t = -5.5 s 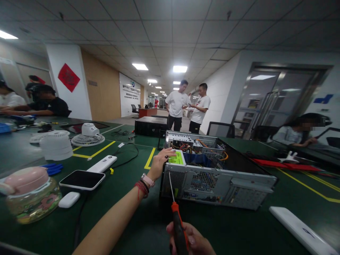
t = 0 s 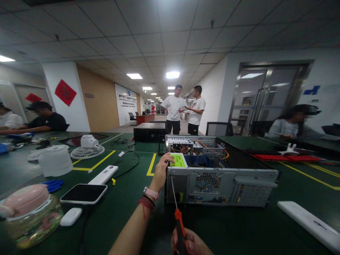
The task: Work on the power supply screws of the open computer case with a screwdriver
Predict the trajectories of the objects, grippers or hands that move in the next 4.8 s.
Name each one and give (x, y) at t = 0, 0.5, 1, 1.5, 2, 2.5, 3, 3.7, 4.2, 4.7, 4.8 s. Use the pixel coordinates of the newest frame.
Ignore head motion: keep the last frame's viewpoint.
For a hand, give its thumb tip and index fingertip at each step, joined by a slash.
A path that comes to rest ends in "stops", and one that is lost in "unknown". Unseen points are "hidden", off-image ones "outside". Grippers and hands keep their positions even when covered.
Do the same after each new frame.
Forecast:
right hand: (187, 246)/(174, 245) (184, 250)/(174, 245) (187, 243)/(174, 239) (184, 240)/(168, 234) (185, 242)/(172, 237) (183, 241)/(174, 237) (179, 243)/(168, 237) (182, 247)/(173, 240) (180, 247)/(169, 236) (176, 245)/(163, 236) (176, 245)/(163, 237)

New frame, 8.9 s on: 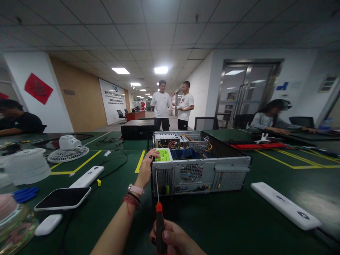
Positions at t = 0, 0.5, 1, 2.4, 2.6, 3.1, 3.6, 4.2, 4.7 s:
right hand: (163, 237)/(156, 230) (161, 235)/(152, 231) (161, 232)/(149, 228) (162, 233)/(152, 226) (164, 234)/(153, 225) (164, 237)/(156, 230) (160, 235)/(150, 227) (163, 234)/(153, 225) (170, 240)/(159, 227)

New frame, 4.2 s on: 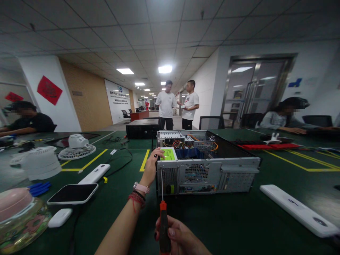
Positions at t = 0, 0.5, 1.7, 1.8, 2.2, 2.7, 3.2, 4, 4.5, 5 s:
red and black screwdriver: (163, 208) (170, 210) (183, 208) (184, 208) (188, 207) stops
right hand: (168, 233)/(158, 224) (175, 240)/(164, 226) (189, 232)/(178, 223) (191, 230)/(179, 222) (198, 227)/(185, 225) (198, 226)/(186, 228) (196, 225)/(182, 222) (197, 228)/(188, 230) (196, 225)/(182, 222) (199, 228)/(188, 227)

